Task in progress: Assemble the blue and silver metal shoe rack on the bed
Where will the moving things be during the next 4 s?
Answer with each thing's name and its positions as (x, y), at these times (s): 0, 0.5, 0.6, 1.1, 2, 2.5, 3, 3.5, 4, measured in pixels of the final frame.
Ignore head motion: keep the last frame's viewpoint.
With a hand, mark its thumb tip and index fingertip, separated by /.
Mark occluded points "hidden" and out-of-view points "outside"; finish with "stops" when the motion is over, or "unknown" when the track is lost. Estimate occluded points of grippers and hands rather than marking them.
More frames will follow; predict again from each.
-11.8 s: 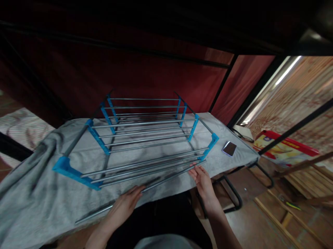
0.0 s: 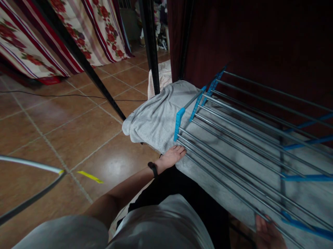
silver metal rod: (229, 187) (230, 189) (229, 189) (220, 178) (220, 174) (216, 171) stops
left hand: (182, 155)/(187, 156) (182, 156)/(187, 155) (181, 156)/(187, 155) (180, 153)/(186, 152) (184, 149)/(184, 146) (180, 146)/(180, 146) (184, 150)/(185, 149) stops

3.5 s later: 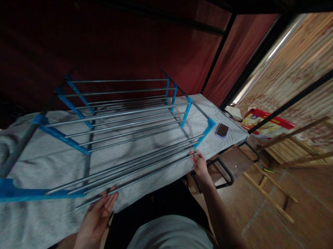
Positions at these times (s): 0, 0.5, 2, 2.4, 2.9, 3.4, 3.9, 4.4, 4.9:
silver metal rod: (148, 174) (149, 174) (150, 174) (148, 174) (148, 177) (152, 173) (152, 173) (154, 170) (155, 170)
left hand: (108, 195)/(107, 192) (107, 195)/(108, 192) (106, 195)/(108, 191) (107, 196)/(108, 192) (108, 195)/(107, 194) (111, 188)/(109, 189) (134, 183)/(131, 183) (131, 178)/(132, 178) (136, 179)/(135, 178)
right hand: (194, 154)/(196, 153) (194, 154)/(196, 153) (194, 155)/(195, 153) (194, 155)/(195, 154) (192, 156)/(195, 157) (191, 157)/(193, 155) (179, 163)/(179, 159) (179, 159)/(179, 157) (181, 158)/(181, 156)

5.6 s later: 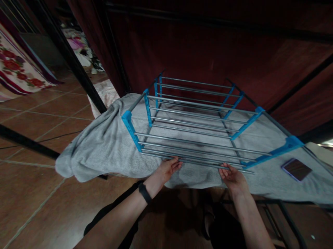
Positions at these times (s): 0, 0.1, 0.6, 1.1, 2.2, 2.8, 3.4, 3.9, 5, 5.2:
right hand: (227, 168)/(229, 166) (227, 168)/(229, 166) (229, 169)/(230, 167) (229, 169)/(231, 166) (230, 169)/(233, 167) (231, 169)/(233, 167) (231, 168)/(233, 166) (231, 169)/(233, 166) (242, 173)/(243, 167) (244, 174)/(244, 168)

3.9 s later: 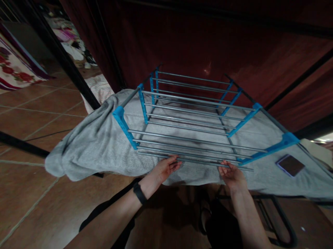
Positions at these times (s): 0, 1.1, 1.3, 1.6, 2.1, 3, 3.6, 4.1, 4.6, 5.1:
silver metal rod: (194, 161) (193, 161) (193, 162) (192, 161) (192, 162) (190, 160) (190, 160) (186, 160) stops
left hand: (176, 158)/(176, 157) (176, 158)/(175, 157) (176, 158)/(175, 157) (176, 157)/(175, 157) (176, 157)/(175, 157) (171, 156)/(171, 155) (171, 156)/(170, 155) (171, 156)/(171, 156) (176, 159)/(178, 163) (175, 164)/(185, 158)
right hand: (227, 166)/(228, 163) (238, 170)/(238, 164) (239, 170)/(240, 165) (245, 172)/(241, 165) (249, 174)/(242, 166) (244, 172)/(239, 166) (242, 170)/(238, 165) stops

